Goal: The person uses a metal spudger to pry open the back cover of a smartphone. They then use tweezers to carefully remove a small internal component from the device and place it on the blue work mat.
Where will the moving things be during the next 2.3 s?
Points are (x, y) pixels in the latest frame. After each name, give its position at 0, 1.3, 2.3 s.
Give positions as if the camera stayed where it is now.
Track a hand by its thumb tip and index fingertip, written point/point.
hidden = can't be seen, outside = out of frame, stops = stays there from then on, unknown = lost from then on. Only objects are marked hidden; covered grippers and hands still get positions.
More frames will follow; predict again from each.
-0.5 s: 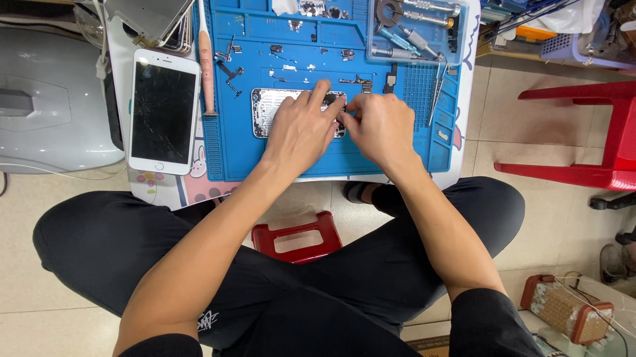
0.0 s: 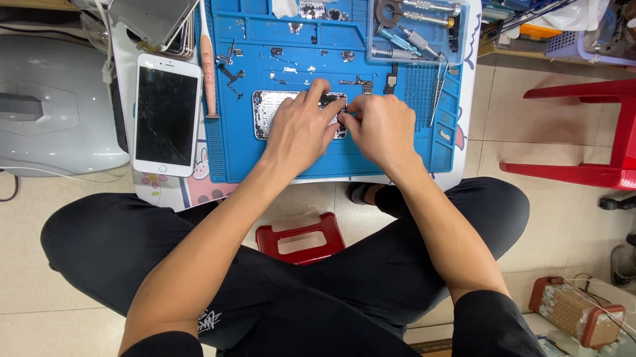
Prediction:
left hand: (333, 125)/(340, 105) (352, 161)/(352, 145) (348, 185)/(366, 122)
right hand: (349, 115)/(352, 110) (334, 156)/(350, 110) (359, 162)/(346, 93)

